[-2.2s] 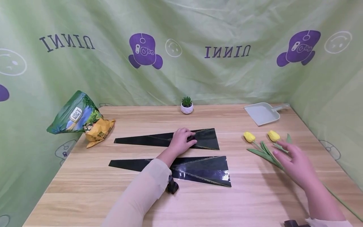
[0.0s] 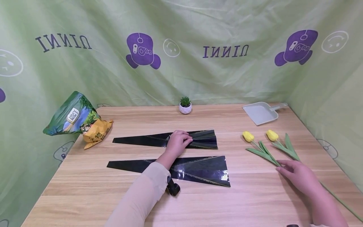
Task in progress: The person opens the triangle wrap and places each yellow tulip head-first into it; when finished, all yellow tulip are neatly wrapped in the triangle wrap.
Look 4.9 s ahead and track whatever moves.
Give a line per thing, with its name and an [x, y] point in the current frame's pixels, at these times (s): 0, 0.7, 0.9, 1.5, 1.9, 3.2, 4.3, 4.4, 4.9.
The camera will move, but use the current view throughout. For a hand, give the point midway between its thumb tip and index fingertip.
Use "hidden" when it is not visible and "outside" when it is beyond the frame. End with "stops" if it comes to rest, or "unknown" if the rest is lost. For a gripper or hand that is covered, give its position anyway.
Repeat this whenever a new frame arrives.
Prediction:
yellow tulip: [274, 162] [274, 155] [275, 150] [277, 132] [271, 125] [253, 123] [229, 126] [227, 126] [221, 127]
right hand: [279, 164] [278, 159] [279, 153] [276, 138] [266, 130] [248, 125] [224, 128] [222, 128] [215, 130]

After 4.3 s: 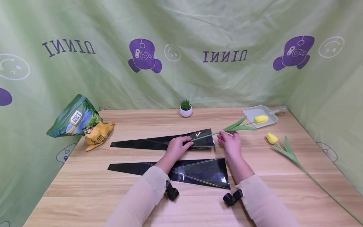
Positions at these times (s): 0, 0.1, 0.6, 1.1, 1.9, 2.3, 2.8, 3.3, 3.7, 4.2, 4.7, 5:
yellow tulip: [229, 129] [226, 128] [221, 130] [219, 129] [218, 130] [218, 131] [215, 131] [208, 134] [204, 134] stops
right hand: [224, 131] [222, 131] [215, 133] [214, 133] [233, 126] [236, 125] [232, 127] [224, 130] [219, 131] [226, 127] [229, 127] [234, 127]

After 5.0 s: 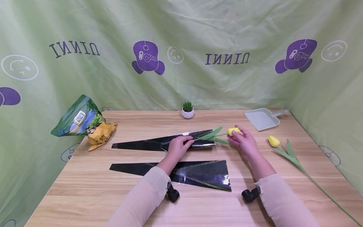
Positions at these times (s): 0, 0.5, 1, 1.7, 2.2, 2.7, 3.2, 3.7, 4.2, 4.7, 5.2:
yellow tulip: [206, 137] [205, 138] [197, 140] [195, 140] [196, 140] [196, 140] [195, 140] [172, 143] stops
right hand: [235, 129] [235, 132] [225, 134] [216, 137] [209, 139] [203, 140] [203, 140] [212, 138] [225, 137] [241, 141] [262, 148]

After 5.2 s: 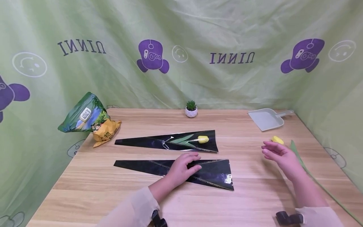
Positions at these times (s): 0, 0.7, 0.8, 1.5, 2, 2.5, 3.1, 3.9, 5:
yellow tulip: [301, 163] [301, 163] [301, 163] [301, 163] [301, 165] [299, 154] [301, 132] [299, 131] [268, 148]
left hand: [201, 163] [206, 172] [206, 172] [206, 173] [205, 169] [205, 167] [205, 166] unknown
right hand: [265, 148] [305, 155] [308, 156] [314, 164] [306, 167] [302, 158] [302, 139] [296, 136] [263, 149]

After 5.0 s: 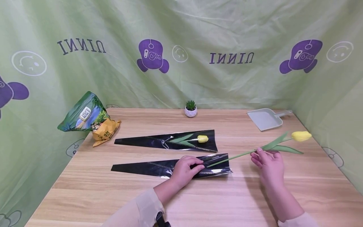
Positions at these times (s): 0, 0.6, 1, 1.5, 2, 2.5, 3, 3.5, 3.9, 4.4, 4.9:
yellow tulip: [267, 148] [247, 154] [242, 156] [237, 156] [235, 155] [235, 156] [234, 156] [225, 158] [224, 159] [225, 159] [226, 162]
right hand: [262, 148] [242, 155] [235, 157] [232, 156] [242, 152] [255, 150] [250, 152] [240, 155] [244, 152] [255, 149] [258, 157]

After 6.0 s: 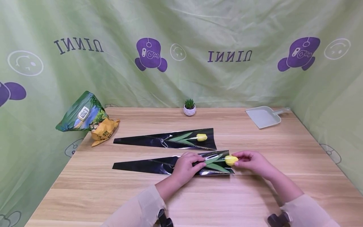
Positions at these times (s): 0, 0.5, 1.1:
right hand: [234, 161] [227, 162] [219, 163]

